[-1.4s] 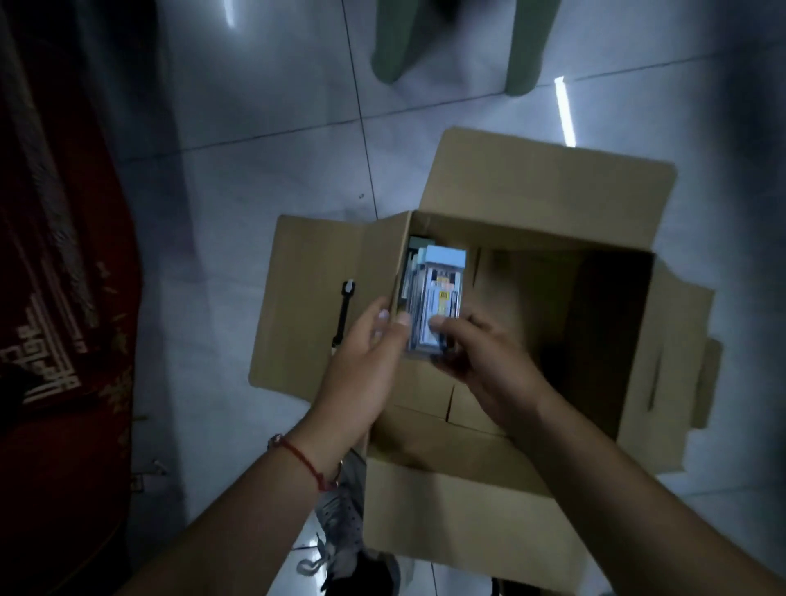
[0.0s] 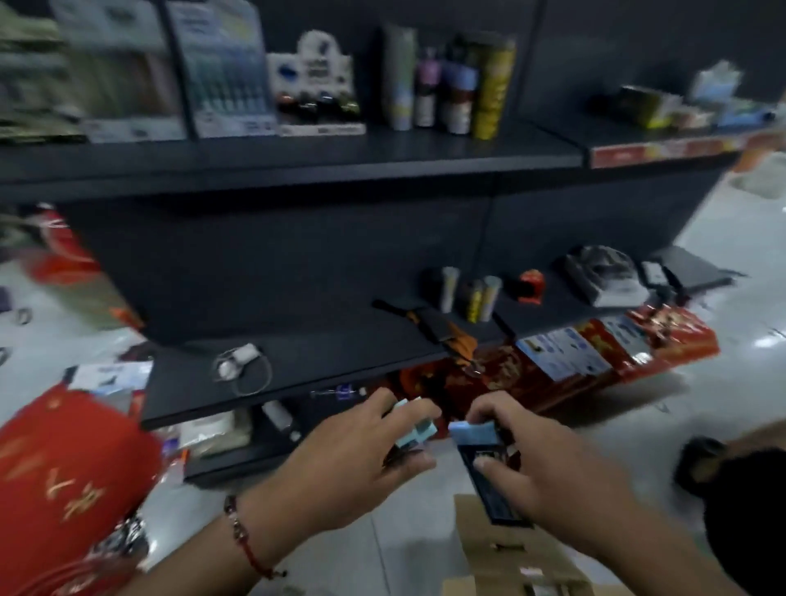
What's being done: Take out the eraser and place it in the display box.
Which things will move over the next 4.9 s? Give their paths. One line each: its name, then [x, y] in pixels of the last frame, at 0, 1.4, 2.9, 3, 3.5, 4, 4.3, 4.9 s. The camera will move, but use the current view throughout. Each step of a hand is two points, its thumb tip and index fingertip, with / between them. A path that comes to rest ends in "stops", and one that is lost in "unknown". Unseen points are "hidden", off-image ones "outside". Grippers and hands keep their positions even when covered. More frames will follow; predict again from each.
blue-capped eraser case: [489, 469] outside outside stops
teal-capped eraser case: [415, 435] hidden outside outside outside outside outside outside
teal-capped eraser case: [399, 421] hidden outside outside outside outside outside outside
left hand: [441, 452]/[447, 404] outside outside outside outside outside outside outside/[0, 111]
right hand: [469, 456]/[470, 422] outside outside outside outside outside outside outside

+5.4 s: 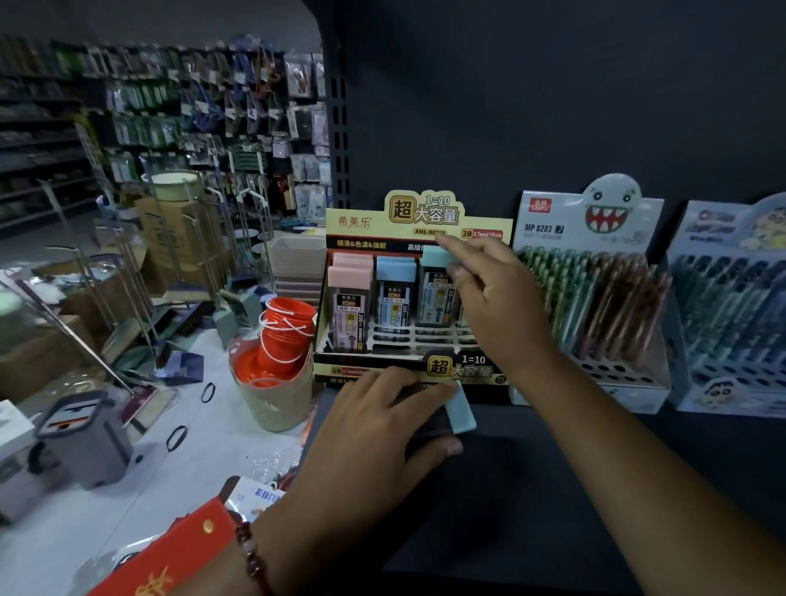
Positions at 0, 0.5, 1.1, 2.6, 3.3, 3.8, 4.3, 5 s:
teal-capped eraser case: [438, 415] [437, 413] [437, 414] [412, 411] [447, 283] [430, 300] [434, 303] hidden
left hand: [456, 436]/[447, 375] [456, 432]/[448, 373] [458, 434]/[450, 374] [407, 380]/[419, 346] [443, 426]/[435, 352] [441, 426]/[434, 356] [456, 452]/[458, 395] unknown
right hand: [458, 265]/[441, 231] [459, 262]/[438, 230] [438, 265]/[416, 241] [432, 367]/[421, 347] [471, 254]/[460, 224] [444, 269]/[434, 243] [459, 302]/[453, 244] unknown

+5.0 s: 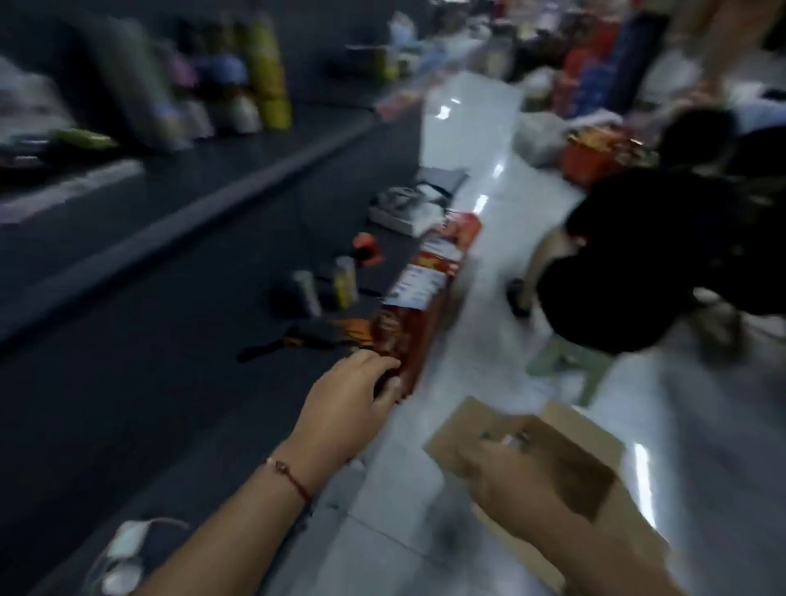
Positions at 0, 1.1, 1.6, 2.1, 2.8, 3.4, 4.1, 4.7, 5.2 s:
teal-capped eraser case: hidden [530, 428] [521, 442] [545, 433] [680, 343] [537, 409] outside outside outside
yellow-capped eraser case: hidden hidden hidden [530, 439] [624, 330] [460, 461] outside outside outside
left hand: [398, 379]/[400, 360] [521, 442]/[520, 427] [511, 449]/[513, 428] [538, 424]/[538, 434] [634, 321]/[626, 311] [484, 456]/[438, 401] outside outside outside
right hand: [465, 471]/[457, 472] [530, 449]/[531, 450] [514, 447]/[516, 450] [540, 447]/[537, 442] [684, 361]/[665, 326] [506, 409]/[473, 348] outside outside unknown

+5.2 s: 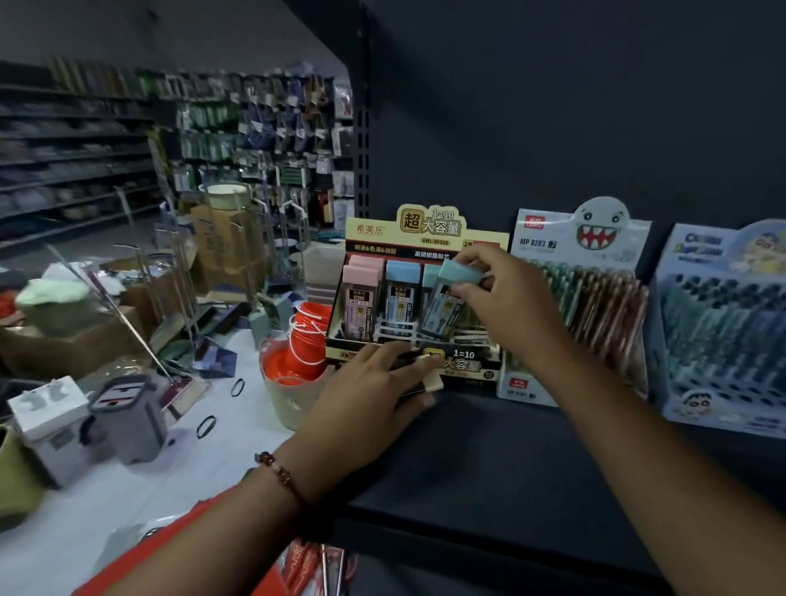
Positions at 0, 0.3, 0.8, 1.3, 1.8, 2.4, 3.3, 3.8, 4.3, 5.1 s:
yellow-capped eraser case: [421, 379] [417, 380] [415, 387] [413, 355] [424, 417] [493, 281] [468, 297] [471, 309] [531, 347] [531, 347]
left hand: [433, 393]/[437, 348] [431, 391]/[437, 344] [431, 395]/[436, 346] [421, 364]/[424, 322] [432, 379]/[434, 361] [448, 411]/[451, 353] [446, 410]/[446, 355] [446, 409]/[447, 358] outside unknown
right hand: [454, 283]/[451, 262] [448, 290]/[440, 260] [448, 293]/[436, 257] [451, 338]/[449, 276] [452, 383]/[437, 344] [515, 257]/[504, 228] [475, 266]/[472, 254] [487, 285]/[478, 269] outside unknown

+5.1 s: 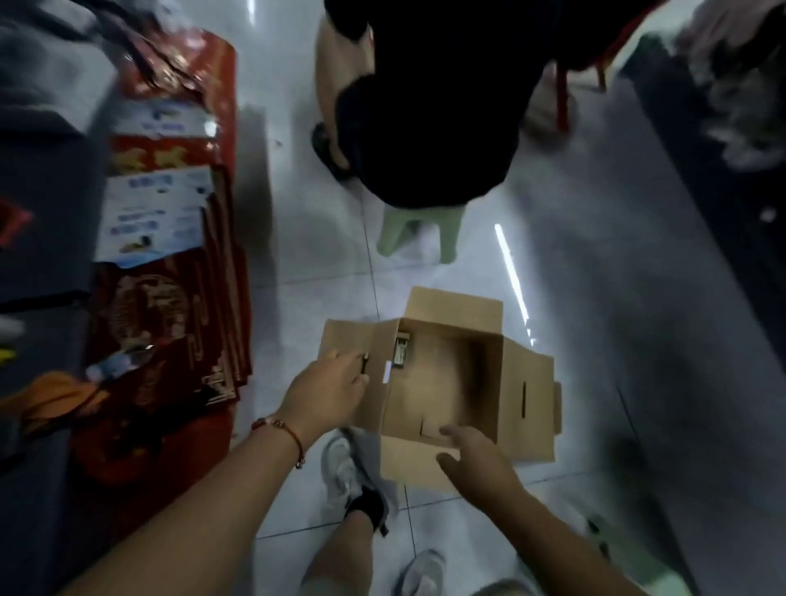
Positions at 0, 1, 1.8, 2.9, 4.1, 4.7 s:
yellow-capped eraser case: [400, 349] [405, 352] [584, 362] hidden hidden hidden
left hand: [365, 372]/[365, 354] [395, 367]/[385, 351] [540, 305]/[544, 303] unknown
right hand: [437, 454]/[439, 426] [400, 360]/[398, 364] [555, 329]/[545, 280] unknown

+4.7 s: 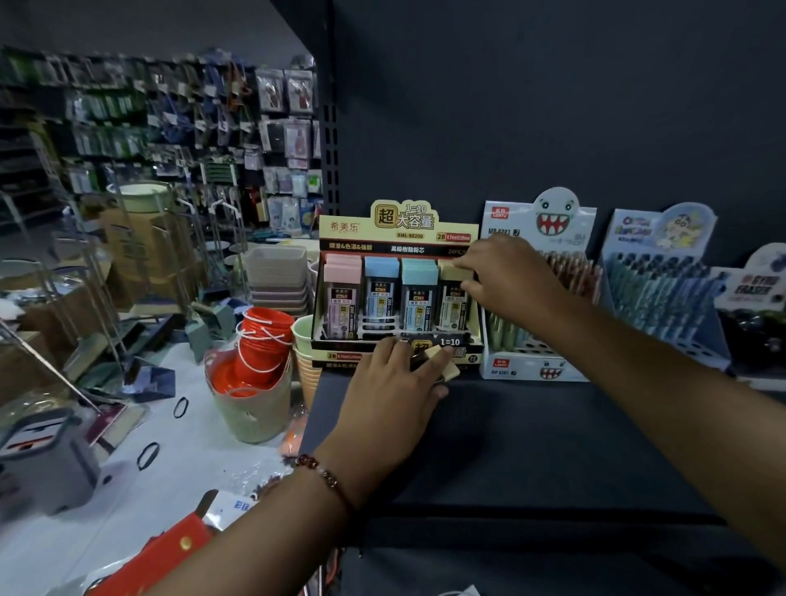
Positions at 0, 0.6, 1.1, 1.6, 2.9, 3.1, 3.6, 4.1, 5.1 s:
yellow-capped eraser case: [437, 366] [451, 342] [485, 299] [459, 296] hidden hidden [463, 294] stops
pink-capped eraser case: [341, 302] [341, 302] [341, 302] [341, 302] [341, 302] [341, 302] [341, 302] [372, 304] [366, 289]
left hand: [441, 385]/[440, 344] [448, 350]/[464, 325] [440, 376]/[444, 330] [433, 393]/[433, 339] [370, 292]/[354, 257] [371, 293]/[349, 256] [383, 358]/[375, 318] [398, 346]/[390, 297] [365, 289]/[370, 243]
right hand: [461, 282]/[452, 259] [460, 355]/[455, 312] [507, 273]/[497, 242] [469, 278]/[455, 258] [401, 288]/[406, 244] [398, 291]/[407, 243] [516, 373]/[522, 331] [559, 368]/[534, 336] [568, 366]/[533, 334]

